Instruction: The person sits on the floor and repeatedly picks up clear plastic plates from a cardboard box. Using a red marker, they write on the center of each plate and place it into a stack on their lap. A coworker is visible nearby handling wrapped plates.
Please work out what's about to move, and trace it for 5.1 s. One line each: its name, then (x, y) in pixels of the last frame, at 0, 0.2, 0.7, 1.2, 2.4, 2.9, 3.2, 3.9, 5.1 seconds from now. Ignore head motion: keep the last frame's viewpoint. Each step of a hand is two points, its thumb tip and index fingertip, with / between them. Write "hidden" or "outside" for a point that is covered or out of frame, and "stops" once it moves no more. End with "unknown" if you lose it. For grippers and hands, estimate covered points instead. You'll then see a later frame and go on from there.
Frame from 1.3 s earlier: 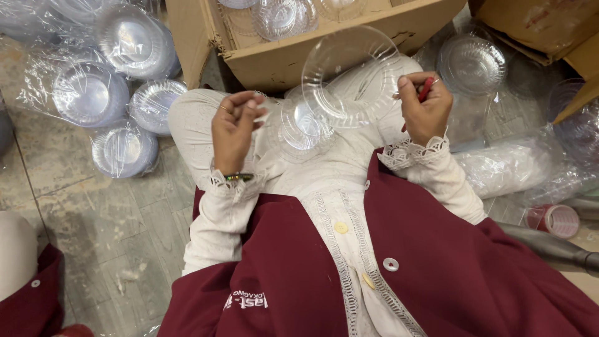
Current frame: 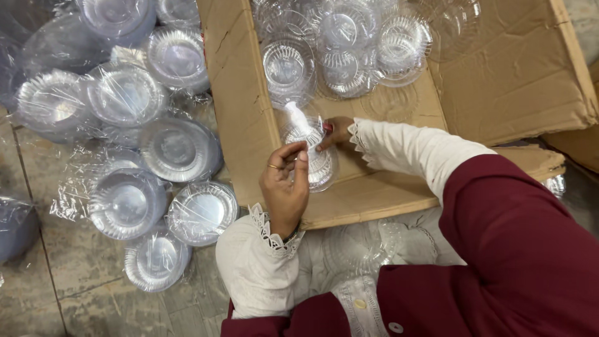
red marker: (328, 127) (333, 133) (418, 74) (463, 235) (474, 253) (526, 269) (502, 267) (449, 254) (450, 245)
stack of clear plastic plates: (309, 154) (305, 149) (362, 103) (393, 246) (383, 287) (304, 250) (285, 250) (345, 271) (329, 273)
clear plastic plate: hidden hidden hidden hidden (400, 239) (470, 218) (443, 228) (382, 235) (381, 234)
left hand: (303, 156)/(300, 145) (297, 155)/(294, 145) (277, 169)/(270, 157) (363, 283)/(348, 236) (353, 283)/(350, 271) (278, 259)/(275, 252) (258, 259)/(255, 254) (314, 272)/(309, 265) (308, 270)/(304, 262)
right hand: (307, 155)/(306, 140) (307, 154)/(310, 148) (374, 93)/(380, 69) (446, 221)/(452, 210) (450, 242)/(457, 244) (526, 243)/(531, 243) (491, 242)/(496, 242) (431, 238)/(436, 238) (427, 236)/(428, 237)

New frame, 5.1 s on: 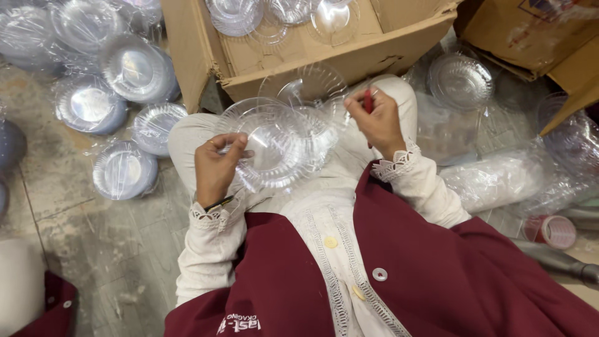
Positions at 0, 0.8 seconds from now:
red marker: (368, 107) (488, 104)
stack of clear plastic plates: (267, 145) (285, 141)
clear plastic plate: (309, 105) (462, 81)
right hand: (347, 100)/(350, 103) (470, 79)/(482, 94)

